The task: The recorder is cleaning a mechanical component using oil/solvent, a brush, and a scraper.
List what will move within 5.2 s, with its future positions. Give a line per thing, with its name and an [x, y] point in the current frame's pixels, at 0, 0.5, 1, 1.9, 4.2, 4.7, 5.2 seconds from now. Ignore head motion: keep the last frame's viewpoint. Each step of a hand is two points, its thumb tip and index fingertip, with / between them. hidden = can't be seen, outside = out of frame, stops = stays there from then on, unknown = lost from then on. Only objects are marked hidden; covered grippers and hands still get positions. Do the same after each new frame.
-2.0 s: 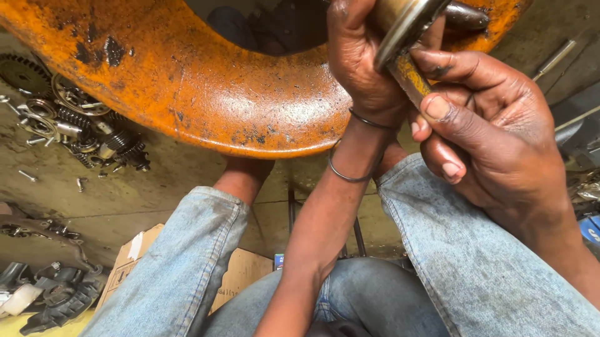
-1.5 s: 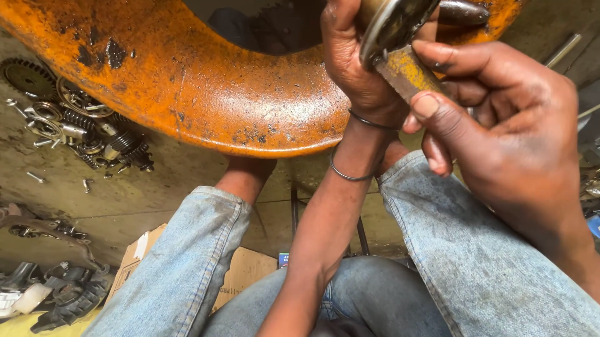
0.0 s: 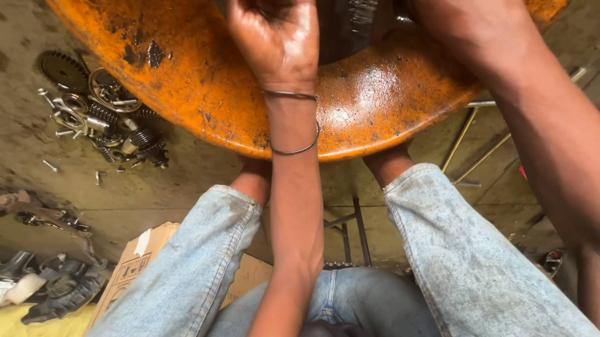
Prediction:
round flanged metal component: hidden [282, 19] [311, 25] [324, 25] [383, 60] [382, 63] [378, 58]
flat scraper blade: hidden hidden hidden [352, 74] hidden hidden [410, 90]

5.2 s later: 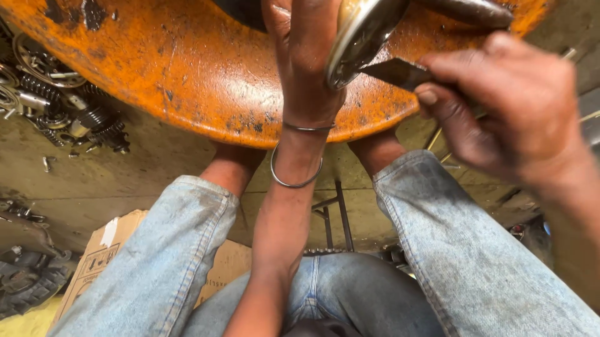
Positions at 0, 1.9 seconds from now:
round flanged metal component: [364, 36] outside
left hand: [284, 115]/[288, 98] outside

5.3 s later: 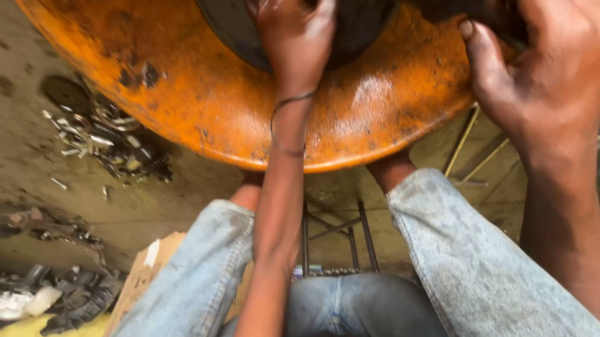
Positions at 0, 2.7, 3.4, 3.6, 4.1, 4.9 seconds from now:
round flanged metal component: hidden outside outside outside [290, 36] [285, 59]
flat scraper blade: hidden hidden [337, 12] [344, 37] [336, 44] [335, 66]
brush with dark brown handle: [455, 9] [427, 39] stops
left hand: outside/[304, 6] outside outside outside outside [202, 10]/[226, 23]

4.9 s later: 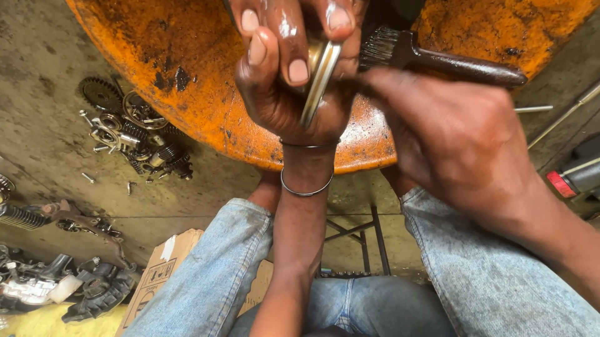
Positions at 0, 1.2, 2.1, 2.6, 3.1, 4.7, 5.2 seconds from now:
round flanged metal component: [317, 77] [305, 71] [316, 84] [320, 89] [310, 95] hidden hidden
flat scraper blade: [358, 84] hidden [335, 146] [341, 142] [341, 137] hidden hidden
left hand: [255, 36]/[271, 47] [246, 37]/[267, 36] [277, 51]/[285, 53] [277, 62]/[287, 47] [253, 66]/[279, 49] outside outside
right hand: [391, 117]/[372, 77] [383, 108]/[379, 100] [344, 159]/[333, 144] [351, 156]/[325, 132] [352, 158]/[336, 149] [526, 19]/outside unknown

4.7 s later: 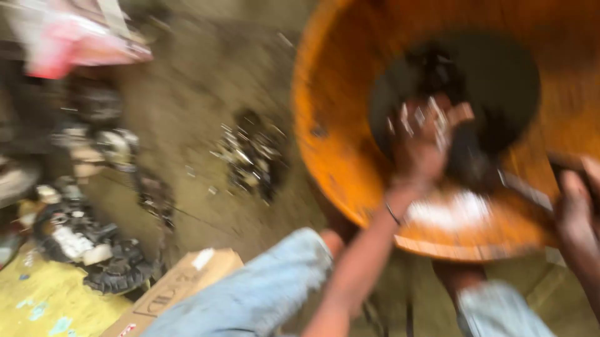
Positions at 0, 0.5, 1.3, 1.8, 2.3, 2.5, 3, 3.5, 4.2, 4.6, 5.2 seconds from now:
round flanged metal component: hidden hidden [443, 142] [430, 118] [436, 121] [435, 129] [461, 144] [434, 159] [486, 247] [525, 217] [469, 173]
flat scraper blade: hidden hidden hidden outside [586, 225] [590, 218] [580, 228] [580, 229] [583, 235] [599, 238] [578, 235]
left hand: [454, 120]/[443, 105] [478, 138]/[451, 134] [438, 156]/[438, 148] [431, 133]/[431, 112] [433, 146]/[444, 122] [432, 151]/[440, 133] [452, 150]/[450, 128] [412, 136]/[439, 136] [469, 237]/[489, 234] [502, 207]/[479, 206] [471, 154]/[449, 157]

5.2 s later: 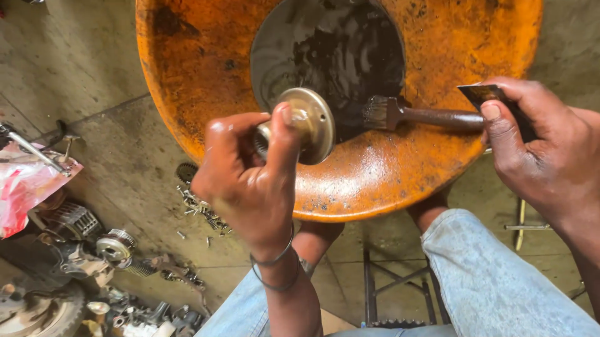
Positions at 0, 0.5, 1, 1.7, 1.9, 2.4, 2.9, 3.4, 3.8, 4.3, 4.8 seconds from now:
round flanged metal component: [300, 127] [227, 207] [295, 77] [277, 50] [269, 75] [312, 87] [298, 91] [287, 91] [347, 134] [395, 149] [395, 142]
flat scraper blade: [491, 101] [493, 99] [486, 105] [486, 90] [484, 101] [503, 96] [505, 84] [489, 94] [483, 101] [489, 97] [460, 153]
left hand: [283, 109]/[269, 125] [259, 142]/[230, 152] [289, 46]/[257, 50] [259, 20]/[243, 43] [230, 41]/[224, 62] [289, 60]/[274, 76] [280, 61]/[278, 77] [257, 75]/[272, 68] [322, 101]/[342, 110] [368, 101]/[396, 125] [359, 106]/[378, 126]
right hand: [488, 104]/[491, 81] [491, 106]/[490, 85] [487, 103]/[488, 84] [484, 103]/[488, 80] [482, 101]/[486, 79] [503, 110]/[500, 92] [512, 106]/[507, 88] [488, 106]/[484, 84] [483, 114]/[483, 95] [488, 112]/[489, 92] [469, 161]/[470, 141]

